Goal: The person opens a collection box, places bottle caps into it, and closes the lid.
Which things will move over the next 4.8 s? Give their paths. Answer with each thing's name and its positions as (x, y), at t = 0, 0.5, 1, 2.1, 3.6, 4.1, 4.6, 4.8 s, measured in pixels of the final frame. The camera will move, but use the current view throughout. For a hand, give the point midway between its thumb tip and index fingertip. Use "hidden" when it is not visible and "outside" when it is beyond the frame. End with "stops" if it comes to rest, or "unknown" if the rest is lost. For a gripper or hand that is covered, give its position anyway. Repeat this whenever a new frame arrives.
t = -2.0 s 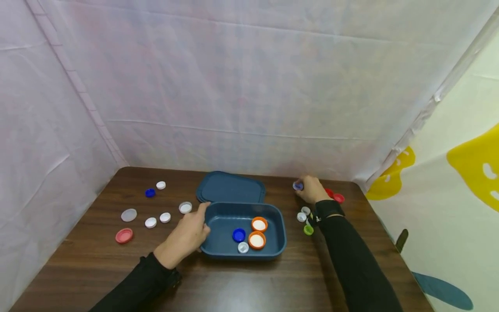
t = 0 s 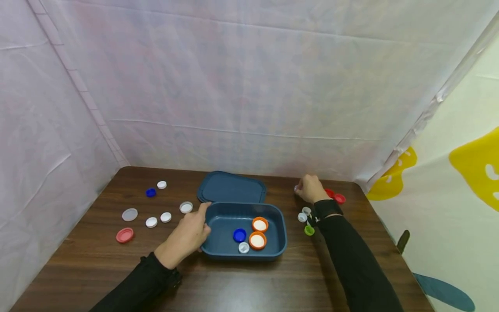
translucent purple-blue cap: (297, 188) (287, 185) (260, 205) (230, 247) stops
right hand: (295, 190) (284, 188) (256, 209) (235, 243) (297, 183) (308, 183) (306, 188) (305, 188)

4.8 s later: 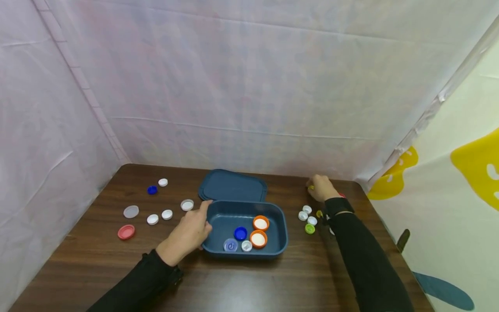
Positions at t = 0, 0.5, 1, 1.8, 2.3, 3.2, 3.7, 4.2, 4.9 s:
yellow-green bottle cap: (310, 185) (306, 184) (289, 188) (273, 229) (272, 238) stops
right hand: (305, 187) (298, 184) (282, 189) (266, 231) (267, 227) (286, 202) (301, 202) (297, 212) (299, 211)

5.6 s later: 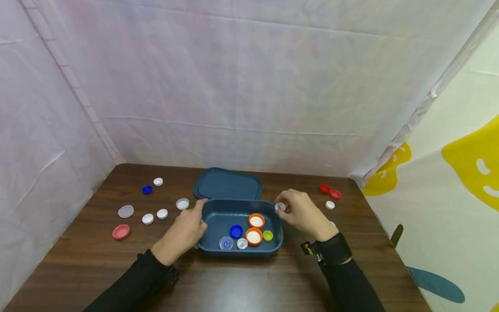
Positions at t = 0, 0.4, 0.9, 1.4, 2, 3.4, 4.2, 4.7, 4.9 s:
white bottle cap: (280, 207) (262, 228) (256, 238) stops
white bottle cap: (302, 206) (302, 206) (302, 206) (301, 207) (301, 207) (289, 202) (268, 220) (268, 227) (268, 228)
right hand: (274, 207) (257, 229) (261, 219) (284, 201) (292, 208) (283, 203) (262, 222) stops

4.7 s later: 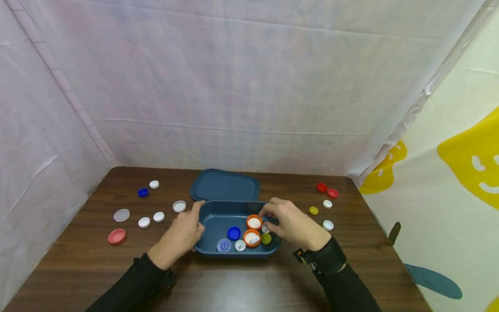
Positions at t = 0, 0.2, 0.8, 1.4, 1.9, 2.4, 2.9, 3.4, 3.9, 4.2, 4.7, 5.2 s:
golden yellow bottle cap: (313, 210) (313, 210) (313, 210) (313, 210) (313, 210) (313, 210) (312, 211) (310, 209) (307, 206) (299, 204) (272, 212) (266, 237)
right hand: (260, 222) (261, 220) (275, 208) (295, 204) (302, 209) (304, 209) (304, 212) (305, 212) (301, 206) (293, 204) (267, 215) (259, 225)

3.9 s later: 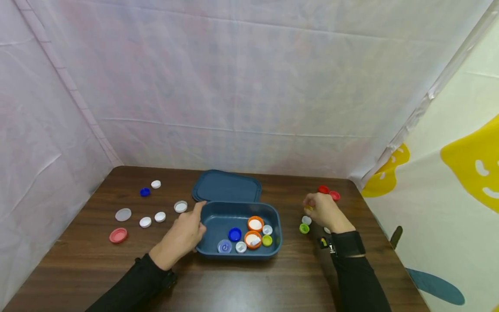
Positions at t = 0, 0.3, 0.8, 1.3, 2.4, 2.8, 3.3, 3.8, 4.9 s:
golden yellow bottle cap: (309, 208) (301, 206) (274, 213) (267, 239) stops
red bottle cap: (323, 189) (323, 189) (323, 189) (323, 189) (323, 189) (323, 189) (321, 189) (323, 189) (299, 195)
right hand: (302, 208) (294, 206) (268, 217) (260, 227) (299, 194) (312, 186) (315, 190) (321, 190) (293, 195)

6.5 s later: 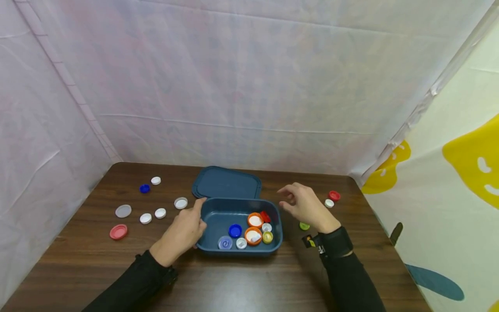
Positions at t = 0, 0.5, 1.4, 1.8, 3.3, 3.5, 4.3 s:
pinkish-red bottle cap: (334, 195) (328, 193) (320, 191) (315, 192) (264, 212) (258, 225) (254, 232)
right hand: (277, 199) (305, 189) (316, 193) (310, 194) (257, 214) (253, 221) (256, 218)

